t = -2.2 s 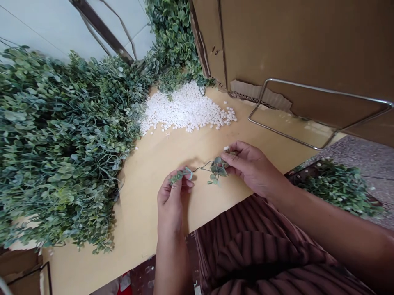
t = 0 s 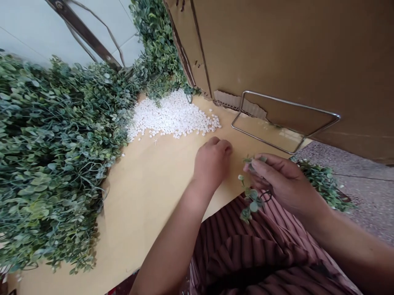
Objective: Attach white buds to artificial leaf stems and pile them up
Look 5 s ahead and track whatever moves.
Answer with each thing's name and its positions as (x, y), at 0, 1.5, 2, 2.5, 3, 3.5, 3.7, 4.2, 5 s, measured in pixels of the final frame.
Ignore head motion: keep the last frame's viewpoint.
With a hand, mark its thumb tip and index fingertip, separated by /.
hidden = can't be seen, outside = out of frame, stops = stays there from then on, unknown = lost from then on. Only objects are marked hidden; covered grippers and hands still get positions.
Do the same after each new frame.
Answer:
green artificial leaf sprig: (254, 190) (207, 194) (207, 194) (208, 194) stops
left hand: (227, 151)/(234, 152) (206, 178)/(202, 173) (207, 176)/(202, 172) (207, 177)/(203, 172) (208, 176)/(204, 172) (210, 178)/(205, 174) (212, 178)/(208, 175) stops
right hand: (251, 161)/(245, 172) (212, 180)/(223, 191) (212, 180)/(223, 192) (213, 180)/(223, 191) (214, 180)/(225, 190) (214, 180)/(226, 190) (214, 181)/(227, 190) (213, 178)/(223, 189) (215, 180)/(221, 190)

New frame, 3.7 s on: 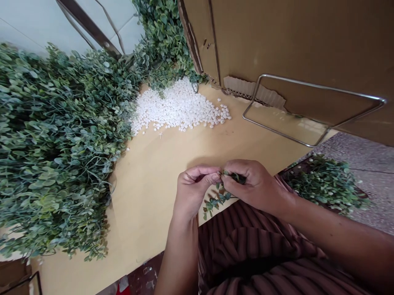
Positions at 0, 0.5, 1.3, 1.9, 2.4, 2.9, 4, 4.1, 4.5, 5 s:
green artificial leaf sprig: (220, 192) (222, 191) (222, 191) (223, 189) (222, 189) (222, 179) (243, 151) (245, 149) (246, 149) (234, 155)
left hand: (223, 174)/(218, 171) (223, 174)/(218, 170) (225, 173)/(220, 171) (227, 173)/(222, 171) (225, 173)/(220, 171) (205, 179)/(202, 166) (200, 146)/(197, 142) (195, 135)/(194, 132) (190, 130)/(191, 131) (208, 168)/(203, 161)
right hand: (225, 176)/(240, 187) (224, 174)/(235, 186) (226, 176)/(233, 187) (228, 173)/(232, 184) (228, 176)/(229, 185) (224, 165)/(234, 178) (216, 169)/(215, 178) (217, 167)/(218, 177) (219, 165)/(221, 175) (211, 169)/(210, 177)

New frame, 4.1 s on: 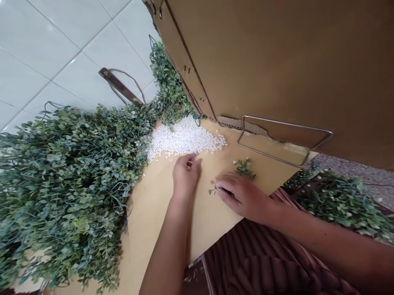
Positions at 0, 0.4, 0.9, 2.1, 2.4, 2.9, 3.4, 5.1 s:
green artificial leaf sprig: (239, 172) (240, 172) (230, 178) (231, 179) (230, 179) (230, 180) (230, 179) hidden
left hand: (199, 162)/(198, 158) (194, 157)/(195, 158) (209, 189)/(206, 183) (209, 193)/(205, 189) (210, 193)/(206, 189) (211, 192)/(207, 189) (208, 193)/(208, 188) (117, 180)/(120, 175)

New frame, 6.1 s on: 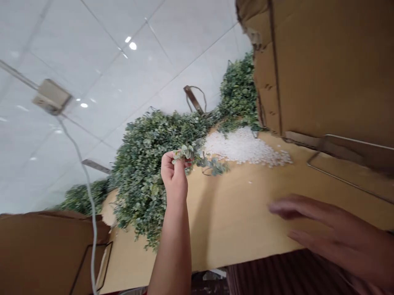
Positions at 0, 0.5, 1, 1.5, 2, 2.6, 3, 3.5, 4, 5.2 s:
branched artificial leaf sprig: (201, 159) (249, 189) (276, 188) (320, 176) (277, 192) (276, 200) (280, 204) (289, 212) (292, 217) (291, 218)
small green leaf sprig: hidden hidden (257, 204) (205, 195) (195, 189) stops
small white bud: (251, 182) (251, 182) (251, 182) (251, 182) (251, 182) (251, 182) (250, 182) (262, 193) (267, 197) (267, 197)
left hand: (183, 155)/(180, 158) (237, 181)/(233, 179) (250, 204)/(255, 201) (198, 193)/(197, 188) (259, 194)/(259, 183) (268, 196)/(263, 194) (251, 184)/(254, 179) (266, 193)/(260, 191) (271, 198)/(265, 194) (272, 198)/(265, 193)
right hand: (289, 233)/(275, 212) (257, 191)/(255, 191) (268, 183)/(267, 182) (300, 163)/(302, 162) (267, 195)/(267, 191) (271, 197)/(270, 200) (273, 193)/(275, 201) (275, 194)/(278, 203) (276, 197)/(275, 206) (278, 198)/(278, 207)

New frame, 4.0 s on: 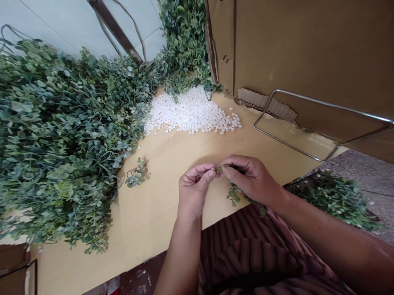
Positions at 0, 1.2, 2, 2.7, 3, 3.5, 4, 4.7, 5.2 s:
branched artificial leaf sprig: (236, 187) (235, 188) (236, 188) (235, 184) (235, 177) (224, 198) (226, 182) (225, 180) (223, 185)
small white bud: (215, 169) (215, 168) (216, 169) (217, 163) (222, 150) (220, 166) (217, 183) (216, 182) (215, 185)
small white bud: hidden hidden hidden hidden hidden hidden hidden (205, 156) (204, 165)
left hand: (218, 171)/(213, 166) (219, 170)/(213, 164) (220, 171)/(215, 166) (214, 169)/(211, 160) (241, 200)/(231, 181) (212, 184)/(224, 179) (194, 142)/(194, 137) (209, 158)/(203, 152) (208, 166)/(203, 163)
right hand: (223, 168)/(222, 177) (225, 168)/(224, 178) (225, 170)/(227, 180) (222, 166)/(222, 172) (222, 156)/(224, 158) (229, 169)/(229, 169) (218, 161)/(223, 171) (215, 160)/(210, 163) (213, 167)/(210, 172)

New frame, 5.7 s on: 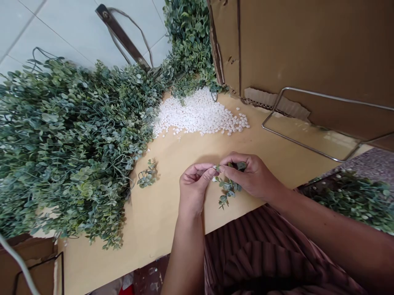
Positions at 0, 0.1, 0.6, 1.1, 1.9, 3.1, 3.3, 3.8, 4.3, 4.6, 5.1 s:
branched artificial leaf sprig: (228, 184) (229, 185) (229, 185) (228, 185) (228, 184) (244, 208) (232, 196) (229, 189) (229, 188) (228, 189) (229, 192)
left hand: (218, 169)/(212, 166) (218, 169)/(212, 167) (219, 170)/(212, 167) (219, 169)/(214, 165) (226, 167)/(219, 165) (220, 172)/(222, 166) (225, 166)/(221, 160) (203, 135)/(203, 134) (208, 149)/(203, 149) (220, 163)/(216, 162) (222, 172)/(216, 165)
right hand: (222, 167)/(221, 174) (221, 167)/(221, 174) (223, 168)/(225, 175) (223, 168)/(224, 175) (223, 167)/(223, 174) (218, 180)/(215, 182) (223, 168)/(220, 175) (223, 165)/(232, 177) (225, 165)/(235, 175) (224, 170)/(227, 180) (225, 173)/(230, 185)

